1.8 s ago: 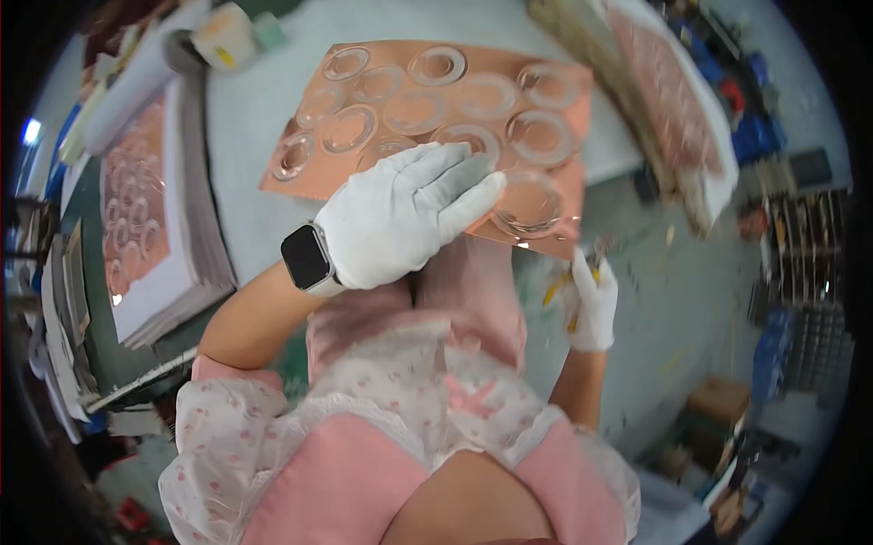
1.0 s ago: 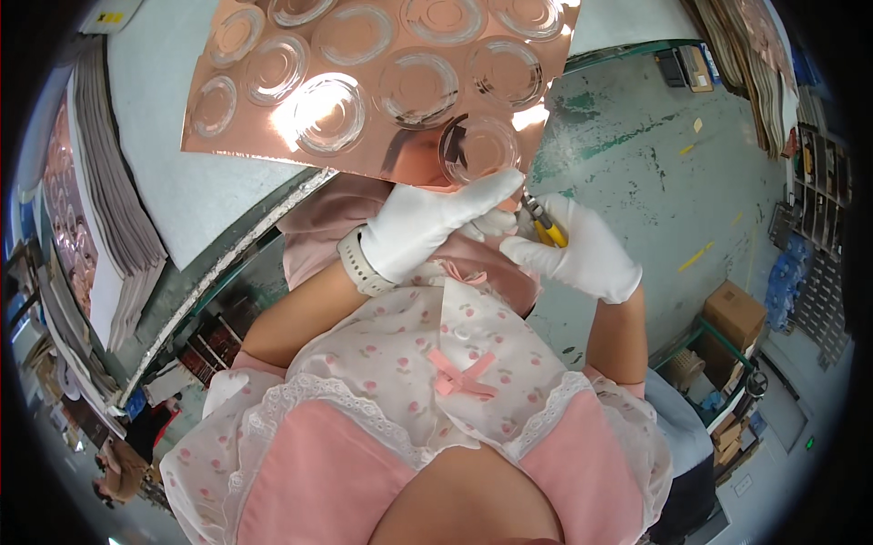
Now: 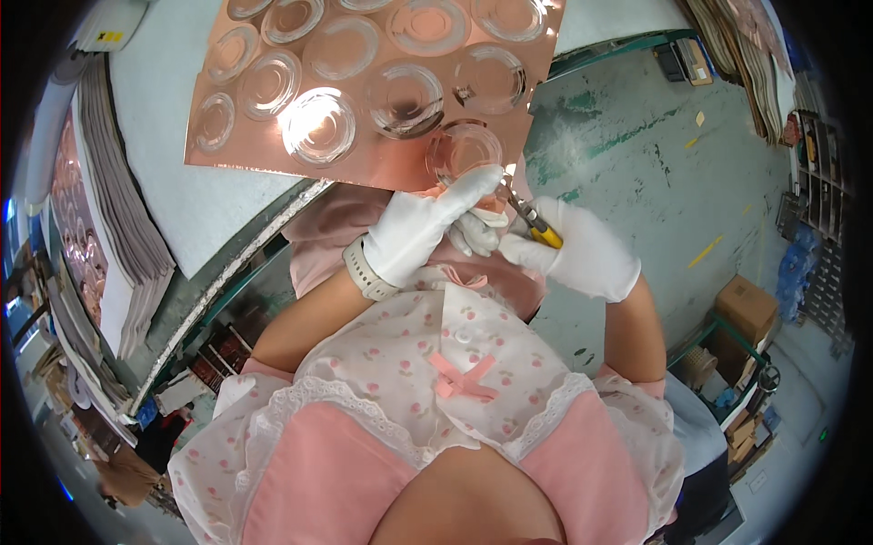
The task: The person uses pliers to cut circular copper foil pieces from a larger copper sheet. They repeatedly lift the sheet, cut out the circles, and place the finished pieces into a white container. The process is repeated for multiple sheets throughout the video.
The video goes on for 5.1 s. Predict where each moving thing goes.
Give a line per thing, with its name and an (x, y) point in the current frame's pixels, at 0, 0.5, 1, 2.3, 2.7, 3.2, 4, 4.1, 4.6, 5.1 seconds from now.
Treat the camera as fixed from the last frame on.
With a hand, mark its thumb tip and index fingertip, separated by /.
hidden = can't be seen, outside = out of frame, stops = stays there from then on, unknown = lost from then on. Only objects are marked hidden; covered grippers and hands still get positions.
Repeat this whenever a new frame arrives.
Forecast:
yellow-handled pliers: (533, 221) (527, 219) (538, 214) (522, 227) (520, 229) (516, 235) (534, 220) (546, 221) (519, 234) (515, 230)
left hand: (475, 207)/(497, 173) (485, 190)/(489, 173) (495, 203)/(497, 190) (463, 198)/(487, 160) (476, 168)/(490, 208) (458, 204)/(485, 160) (477, 171)/(485, 152) (485, 169)/(493, 157) (513, 150)/(517, 154) (511, 147)/(515, 157)
right hand: (509, 250)/(529, 242) (515, 234)/(541, 231) (504, 232)/(518, 234) (490, 223)/(492, 241) (490, 232)/(510, 249) (495, 243)/(506, 258) (505, 220)/(520, 232) (512, 220)/(515, 226) (494, 223)/(483, 219) (497, 214)/(482, 211)

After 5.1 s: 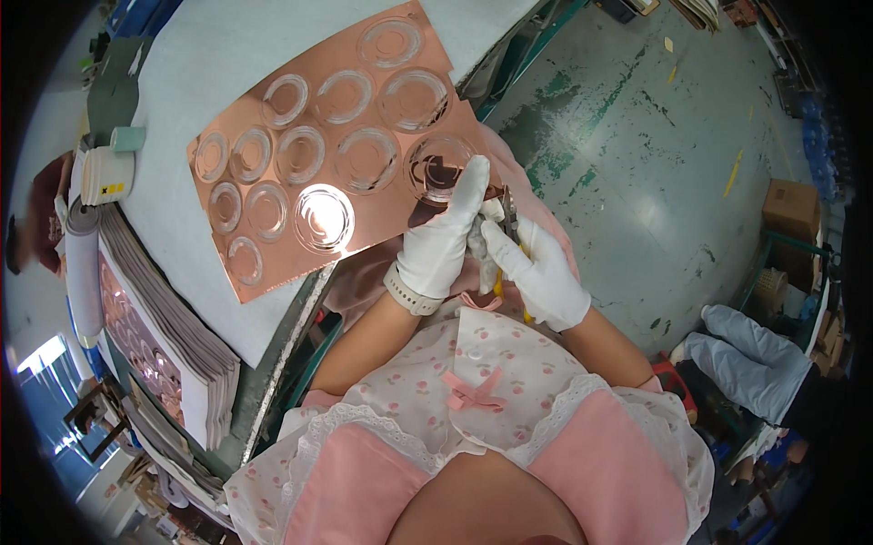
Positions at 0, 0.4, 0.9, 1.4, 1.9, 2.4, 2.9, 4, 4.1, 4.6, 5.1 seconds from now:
yellow-handled pliers: (510, 240) (507, 237) (507, 236) (506, 233) (519, 226) (527, 280) (494, 214) (481, 220) (482, 218) (519, 145) (446, 164)
copper sheet with embossed circles: (336, 150) (336, 150) (336, 149) (334, 149) (332, 147) (310, 176) (288, 214) (287, 213) (284, 215) (278, 244) (119, 280)
left hand: (472, 170)/(487, 174) (473, 172)/(486, 166) (471, 171)/(484, 169) (473, 171)/(486, 165) (473, 181)/(482, 186) (424, 249)/(433, 257) (315, 335)/(320, 324) (353, 356)/(317, 325) (349, 351)/(319, 324) (311, 374)/(326, 389) (90, 425)/(72, 392)
right hand: (486, 233)/(476, 234) (489, 229)/(474, 228) (488, 226)/(471, 220) (488, 223)/(474, 226) (501, 213)/(492, 221) (499, 285)/(506, 269) (476, 256)/(498, 236) (465, 257)/(511, 226) (469, 255)/(512, 224) (498, 170)/(504, 175) (421, 181)/(433, 184)

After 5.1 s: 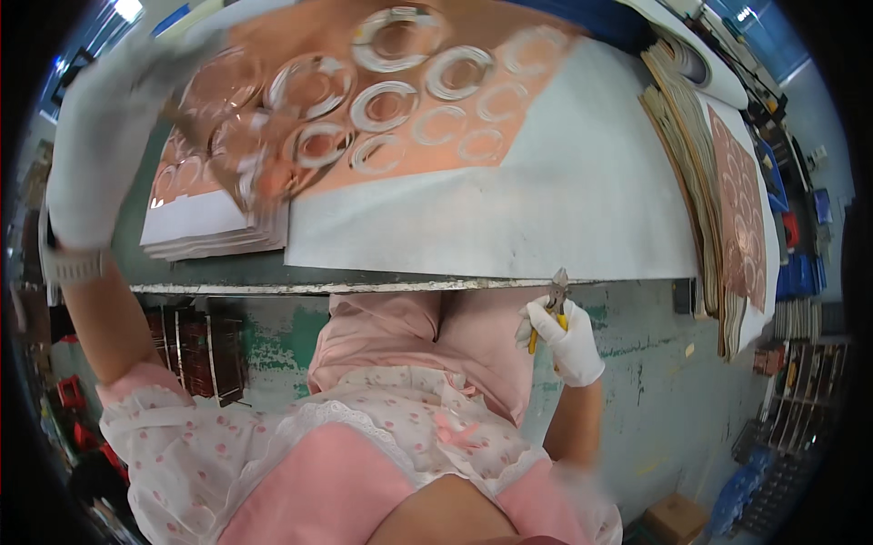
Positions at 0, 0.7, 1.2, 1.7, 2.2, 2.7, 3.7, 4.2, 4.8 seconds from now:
yellow-handled pliers: (555, 309) (667, 98) outside (338, 5) (355, 12) (326, 96) (280, 149) (285, 153) (312, 171)
copper sheet with embossed circles: (368, 102) (465, 45) (494, 31) (202, 89) (141, 116) (203, 135) (194, 137) (198, 122) (200, 114)
right hand: (536, 303)/(535, 310) (601, 66)/(616, 62) outside outside/(317, 3) (319, 5)/(326, 14) (307, 84)/(303, 103) (273, 135)/(263, 151) (275, 143)/(263, 154) (306, 160)/(288, 182)

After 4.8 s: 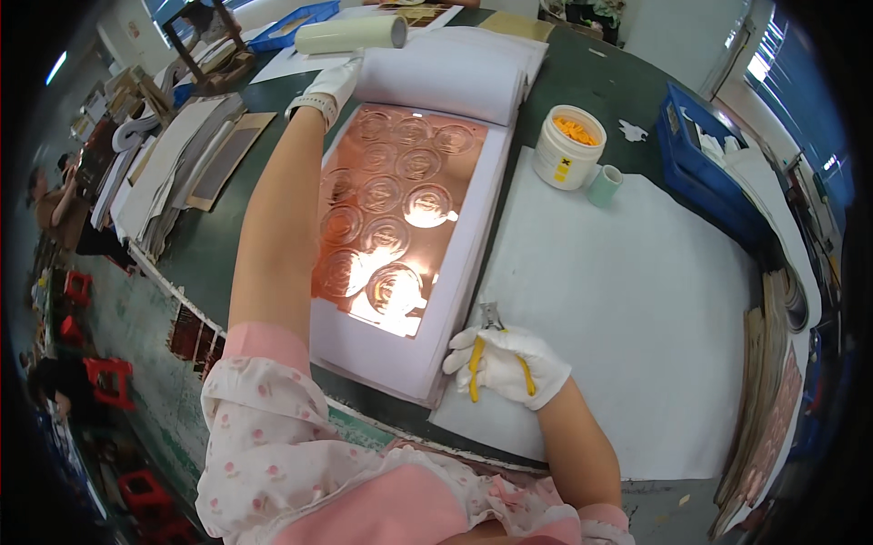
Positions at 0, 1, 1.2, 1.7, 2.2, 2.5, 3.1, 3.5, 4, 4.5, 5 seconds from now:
yellow-handled pliers: (495, 347) (492, 346) (536, 345) (723, 535) (727, 531) (729, 531) (582, 536) (526, 520) (524, 508) (528, 500) (529, 499)
copper sheet with embossed circles: (776, 422) (776, 422) (776, 422) (776, 437) (773, 423) (773, 434) (666, 467) (618, 425) (611, 430) stops
white paper sheet: (436, 82) (364, 190) (402, 266) (426, 273) stops
left hand: (362, 62)/(353, 60) (239, 221)/(242, 201) (254, 269)/(259, 257) (228, 317)/(236, 309) (354, 398)/(367, 405) (466, 495)/(491, 485) (637, 492)/(643, 478) (565, 451)/(580, 437) (526, 474)/(542, 449) (523, 481)/(545, 460) (515, 480)/(543, 462)
right hand: (493, 332)/(464, 343) (485, 332)/(461, 342) (533, 334)/(502, 332) (742, 515)/(740, 512) (746, 520)/(740, 517) (746, 518)/(745, 513) (576, 525)/(571, 524) (502, 528)/(499, 522) (497, 519)/(510, 504) (503, 510)/(509, 507) (506, 504)/(510, 502)

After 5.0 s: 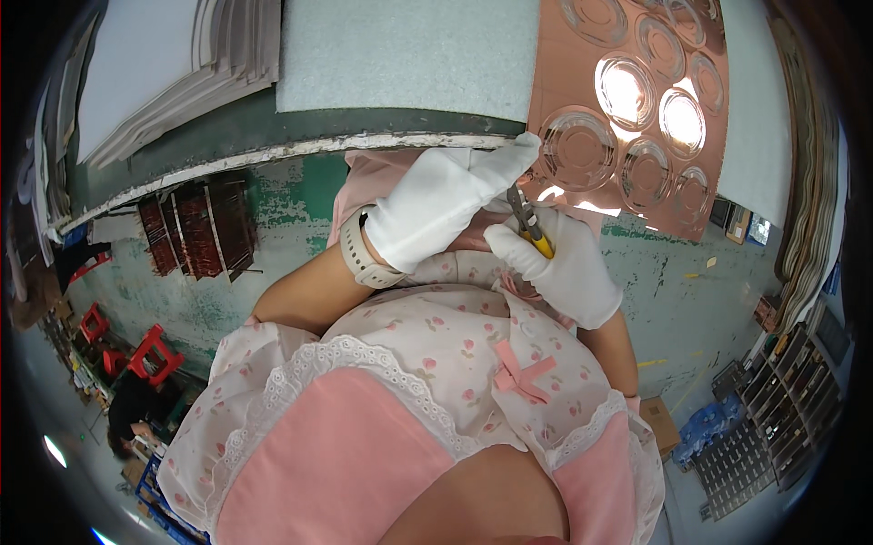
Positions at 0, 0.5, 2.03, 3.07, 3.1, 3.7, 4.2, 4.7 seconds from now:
yellow-handled pliers: (531, 226) (526, 216) (608, 274) (641, 278) (645, 277) (664, 275) (614, 284) (627, 278)
copper sheet with embossed circles: (632, 95) (634, 94) (643, 99) (630, 89) (631, 88) (639, 90) (643, 65) outside
left hand: (494, 192)/(532, 149) (554, 263)/(557, 244) (478, 134)/(468, 197) (445, 150)/(474, 215) (444, 146)/(475, 216) (450, 147)/(438, 100) (531, 154)/(523, 216) (241, 24)/(259, 15)
right hand: (492, 241)/(504, 239) (500, 239)/(501, 224) (598, 263)/(577, 263) (623, 286)/(620, 279) (625, 285)/(622, 280) (654, 275)/(642, 271) (597, 314)/(586, 288) (609, 304)/(597, 284)

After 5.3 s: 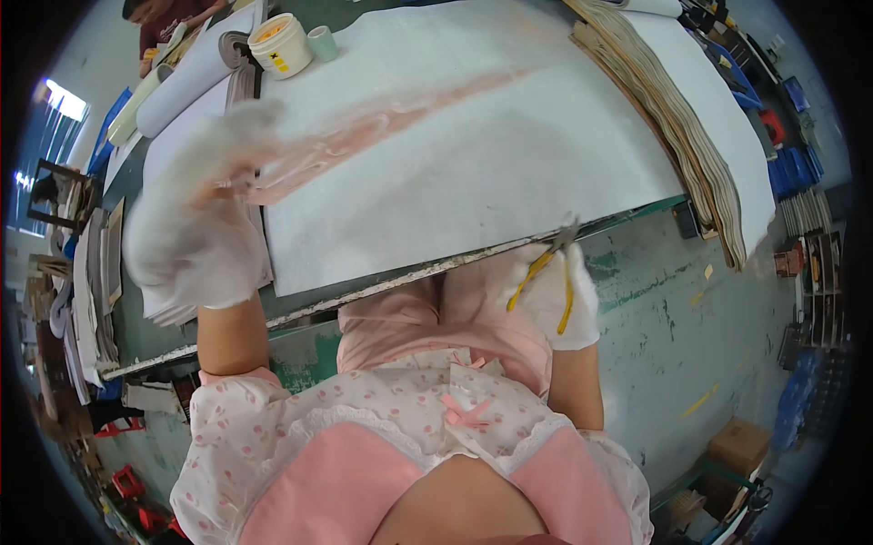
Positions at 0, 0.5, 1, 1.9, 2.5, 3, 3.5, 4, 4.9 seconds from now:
yellow-handled pliers: (552, 268) (539, 290) (539, 281) (476, 350) (475, 333) (479, 333) (481, 330) (498, 320) (507, 314)
copper sheet with embossed circles: (375, 125) (406, 234) (384, 234) (375, 226) (372, 230) (373, 227) (380, 225) (385, 221) (378, 221)
left hand: (159, 246)/(226, 144) (240, 248)/(246, 226) (329, 322)/(335, 324) (295, 305)/(311, 312) (426, 303)/(435, 274) (426, 299)/(437, 274) (422, 314)/(433, 276) (449, 283)/(465, 283) (462, 315)/(475, 300)
right hand: (580, 249)/(535, 247) (505, 293)/(512, 286) (515, 273)/(513, 275) (453, 370)/(465, 360) (446, 344)/(462, 345) (451, 350)/(469, 345) (450, 342)/(464, 344) (468, 334)/(482, 336) (487, 330)/(493, 321)

